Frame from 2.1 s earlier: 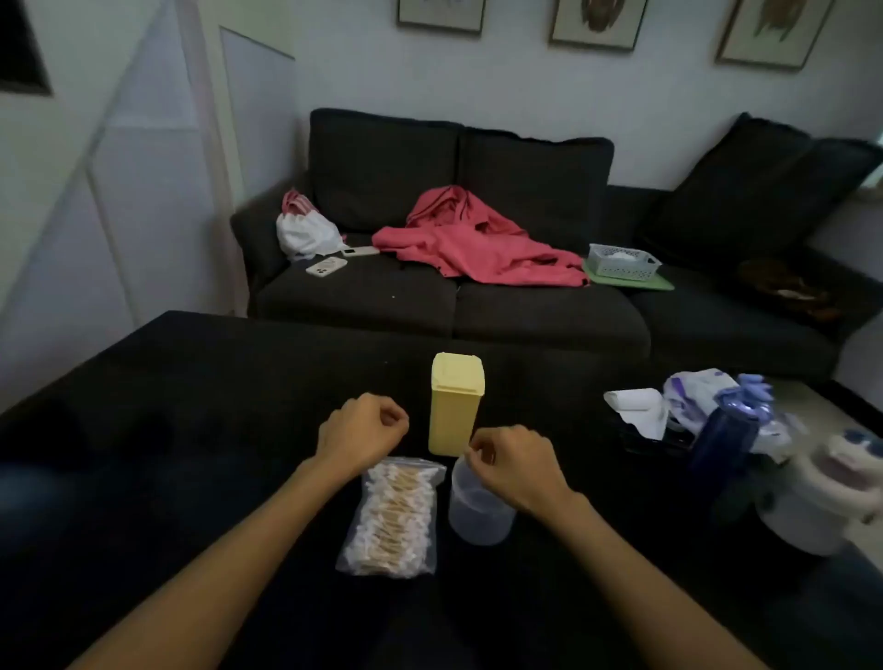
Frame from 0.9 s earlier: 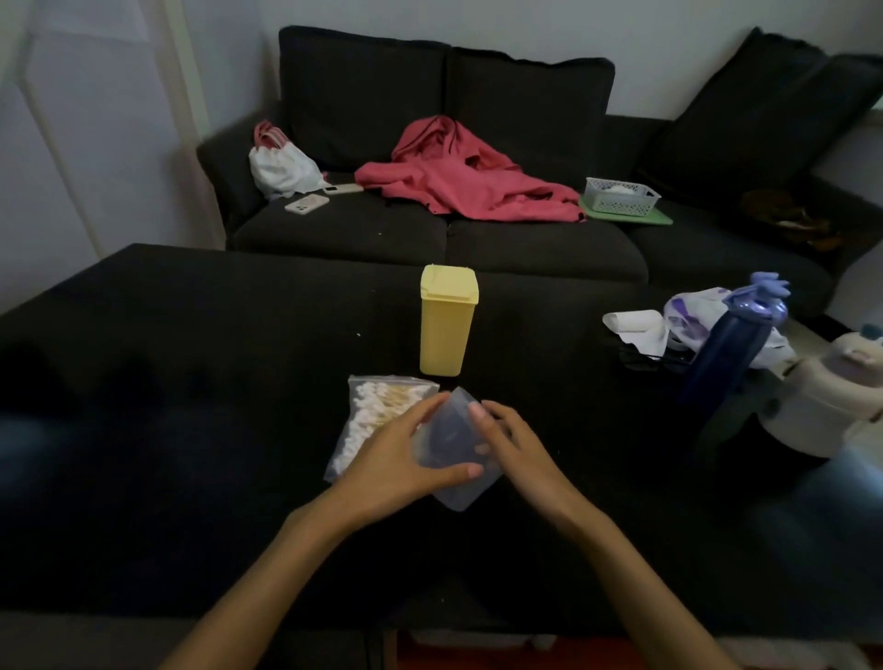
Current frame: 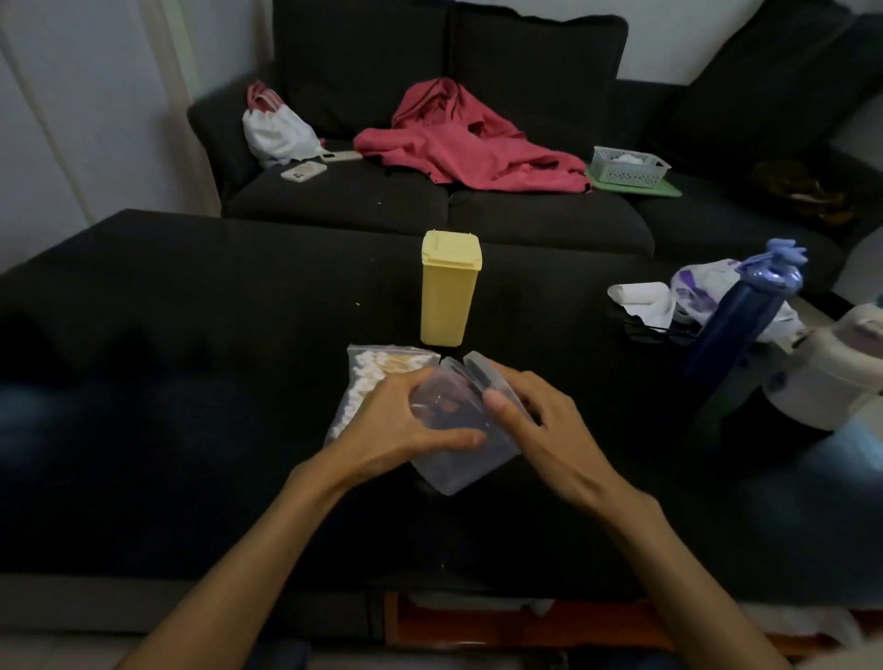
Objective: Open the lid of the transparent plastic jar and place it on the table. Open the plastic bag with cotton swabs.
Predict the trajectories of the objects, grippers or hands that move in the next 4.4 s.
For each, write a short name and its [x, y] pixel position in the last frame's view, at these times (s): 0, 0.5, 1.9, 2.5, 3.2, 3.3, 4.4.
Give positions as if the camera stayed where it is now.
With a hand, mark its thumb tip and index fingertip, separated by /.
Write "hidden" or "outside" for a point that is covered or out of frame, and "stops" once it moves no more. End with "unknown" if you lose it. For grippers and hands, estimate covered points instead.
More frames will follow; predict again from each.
transparent plastic jar with hinged lid: [462, 428] [488, 463] [498, 375] stops
plastic bag of cotton swabs: [378, 398] [378, 398] [355, 433] [338, 426] [352, 422] [361, 418] [393, 429]
left hand: [481, 434]/[478, 377] [472, 495]/[506, 404] [324, 449]/[363, 445] [399, 405]/[413, 400] [397, 399]/[403, 395] [386, 393]/[390, 388] [410, 459]/[422, 369]
right hand: [482, 395]/[469, 356] [577, 322]/[527, 373] [430, 383]/[426, 402] [405, 418]/[401, 413] [422, 412]/[415, 412] [437, 410]/[431, 411] [449, 426]/[444, 422]

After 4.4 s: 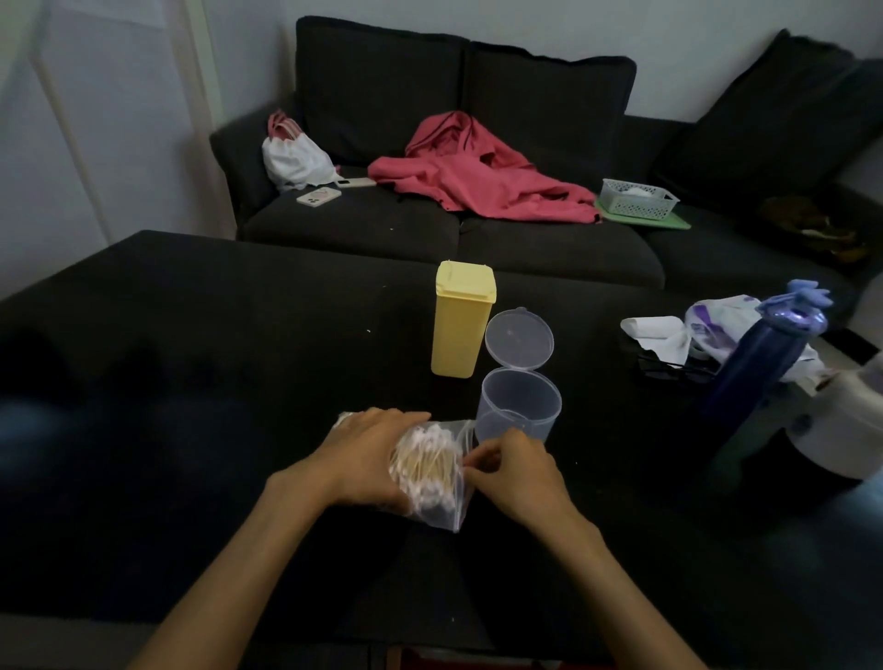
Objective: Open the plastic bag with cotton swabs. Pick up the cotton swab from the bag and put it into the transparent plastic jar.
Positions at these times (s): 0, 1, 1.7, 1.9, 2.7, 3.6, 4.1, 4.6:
transparent plastic jar with hinged lid: [517, 409] [517, 409] [517, 409] [517, 409] [517, 409] [517, 409] [517, 409] [538, 407]
plastic bag of cotton swabs: [404, 467] [399, 460] [394, 467] [393, 468] [390, 467] [361, 444] stops
bunch of cotton swabs: hidden [447, 452] [459, 456] [464, 461] [457, 454] [469, 458] [581, 379] [597, 406]
left hand: [420, 499]/[434, 403] [426, 493]/[429, 397] [446, 471]/[431, 386] [453, 468]/[429, 389] [443, 475]/[432, 412] [409, 439]/[383, 380] [498, 447]/[472, 374] [542, 445]/[539, 355]
right hand: [461, 464]/[455, 459] [432, 462]/[429, 463] [446, 467]/[431, 460] [445, 472]/[442, 478] [433, 463]/[424, 451] [455, 467]/[459, 483] [556, 387]/[551, 396] [584, 420]/[577, 416]

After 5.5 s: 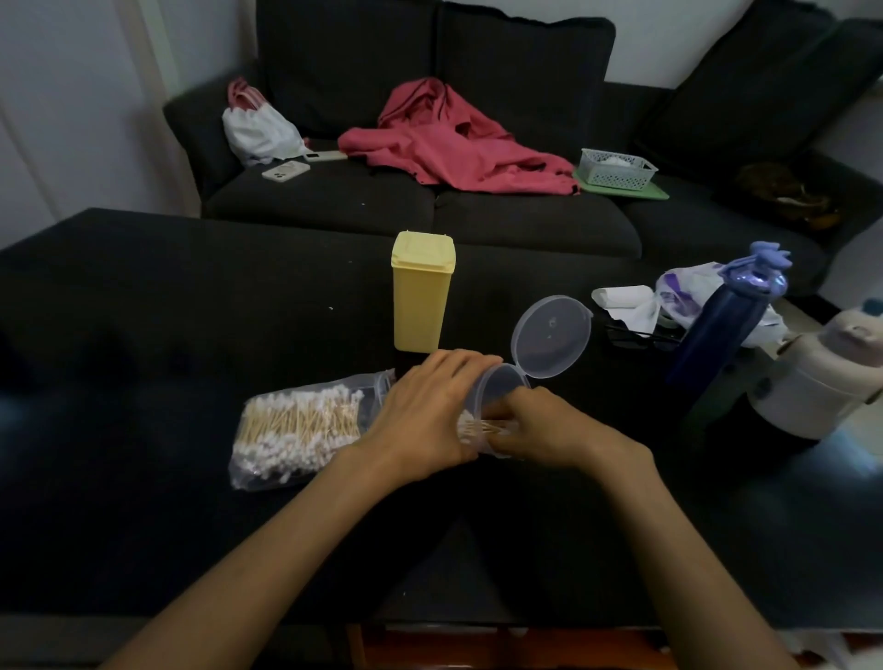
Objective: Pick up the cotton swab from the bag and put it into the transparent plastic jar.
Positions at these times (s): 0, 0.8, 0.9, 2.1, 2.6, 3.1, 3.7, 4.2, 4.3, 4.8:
transparent plastic jar with hinged lid: [488, 405] [481, 386] [481, 386] [488, 406] [475, 405] stops
plastic bag of cotton swabs: [306, 430] [306, 430] [306, 430] [306, 430] [319, 428] [308, 441] [319, 456] stops
bunch of cotton swabs: [481, 431] [488, 409] [488, 410] [496, 434] [483, 418] stops
left hand: [494, 442]/[508, 349] [483, 431]/[479, 331] [484, 434]/[479, 333] [498, 442]/[465, 346] [311, 398]/[328, 359] [310, 437]/[321, 391] [330, 455]/[339, 407] [325, 455]/[333, 409] [317, 458]/[328, 409] [352, 462]/[339, 394]
right hand: [472, 437]/[472, 434] [519, 399]/[505, 373] [524, 420]/[506, 386] [492, 385]/[484, 391] [438, 375]/[437, 365] [385, 414]/[364, 421] [370, 458]/[362, 472] [364, 453]/[353, 445] [371, 454]/[354, 445] [373, 457]/[372, 456]

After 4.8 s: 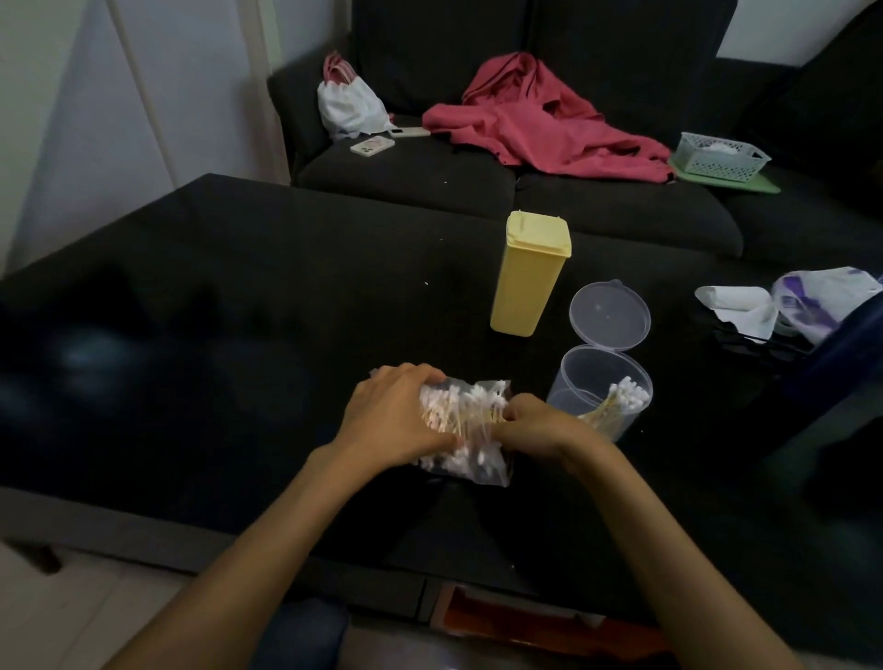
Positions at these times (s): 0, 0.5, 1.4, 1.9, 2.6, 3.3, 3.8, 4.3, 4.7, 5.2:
transparent plastic jar with hinged lid: [599, 392] [599, 392] [599, 392] [599, 392] [599, 392] [599, 392] [599, 392] [599, 392] [616, 396] [639, 374]
plastic bag of cotton swabs: [435, 427] [431, 426] [426, 425] [425, 425] [421, 414] [431, 410] stops
bunch of cotton swabs: [614, 406] [614, 406] [614, 406] [614, 406] [614, 406] [614, 406] [614, 406] [614, 406] [638, 407] hidden
bunch of cotton swabs: [481, 421] [484, 418] [493, 420] [495, 420] [515, 411] [598, 345] [653, 349] [659, 350] [665, 346] [634, 368]
left hand: [462, 434]/[450, 367] [473, 441]/[452, 371] [466, 432]/[446, 372] [466, 432]/[447, 372] [464, 426]/[441, 369] [538, 287]/[551, 323] [646, 284]/[617, 353] [579, 308]/[586, 336] [609, 432]/[585, 352] [629, 422]/[633, 319]
right hand: [480, 432]/[475, 431] [473, 435]/[466, 438] [488, 440]/[481, 434] [480, 429]/[479, 440] [492, 420]/[500, 427] [571, 344]/[574, 384] [625, 349]/[626, 379] [635, 355]/[642, 380] [639, 352]/[653, 379] [610, 379]/[611, 375]

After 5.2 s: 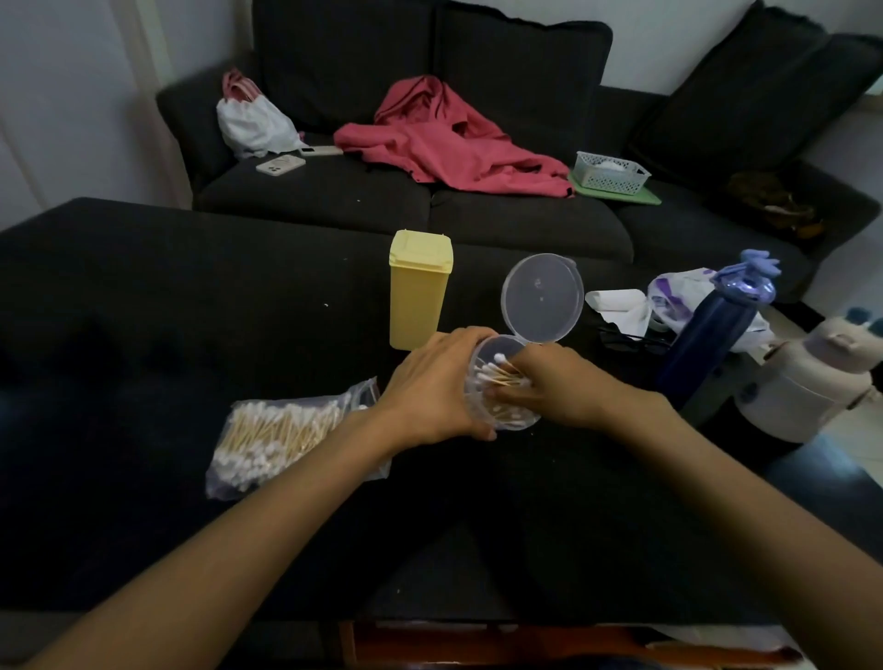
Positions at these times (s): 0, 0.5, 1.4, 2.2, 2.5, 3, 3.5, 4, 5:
transparent plastic jar with hinged lid: [494, 384] [491, 378] [488, 368] [488, 384] [491, 389] [499, 405] [494, 408] [484, 409] [484, 409]
plastic bag of cotton swabs: [292, 441] [292, 441] [292, 441] [292, 441] [292, 441] [292, 441] [292, 441] [292, 441] [317, 466]
bunch of cotton swabs: [506, 376] [496, 392] [502, 387] [500, 405] [498, 422] [512, 425] [504, 424] [479, 425] [479, 425]
left hand: [502, 429]/[503, 330] [497, 426]/[499, 324] [503, 417]/[485, 320] [492, 438]/[488, 329] [501, 444]/[492, 337] [509, 447]/[494, 366] [496, 445]/[467, 348] [309, 375]/[326, 345] [329, 475]/[336, 412]
right hand: [485, 389]/[489, 384] [497, 407]/[478, 371] [487, 375]/[464, 348] [500, 363]/[458, 370] [497, 409]/[465, 407] [502, 411]/[480, 404] [509, 402]/[493, 398] [447, 369]/[428, 360] [399, 479]/[390, 484]

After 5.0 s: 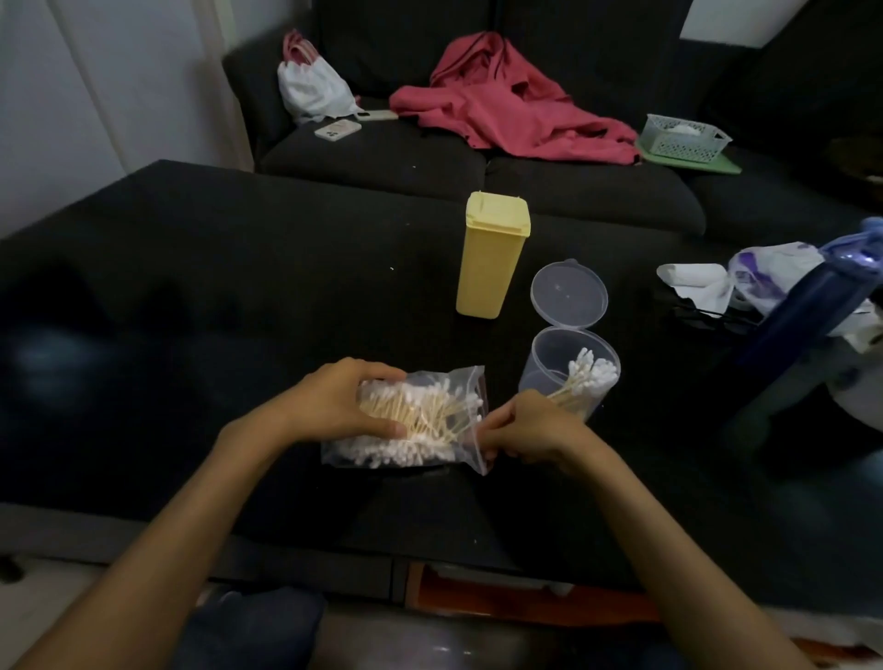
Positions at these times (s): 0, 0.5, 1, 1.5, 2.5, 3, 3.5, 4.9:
plastic bag of cotton swabs: [404, 419] [416, 420] [421, 424] [416, 421] [417, 420] [406, 396] stops
bunch of cotton swabs: hidden hidden hidden [482, 410] [489, 416] [511, 372] [589, 323] [602, 310]
left hand: [410, 429]/[412, 371] [392, 417]/[432, 380] [452, 407]/[439, 372] [441, 406]/[473, 366] [450, 425]/[460, 369] [446, 398]/[437, 342] [587, 278]/[568, 339] [575, 299]/[577, 317]
right hand: [475, 438]/[466, 442] [469, 420]/[457, 423] [452, 414]/[455, 417] [466, 427]/[463, 414] [481, 409]/[479, 405] [513, 356]/[508, 351] [585, 310]/[585, 307] [621, 282]/[613, 284]

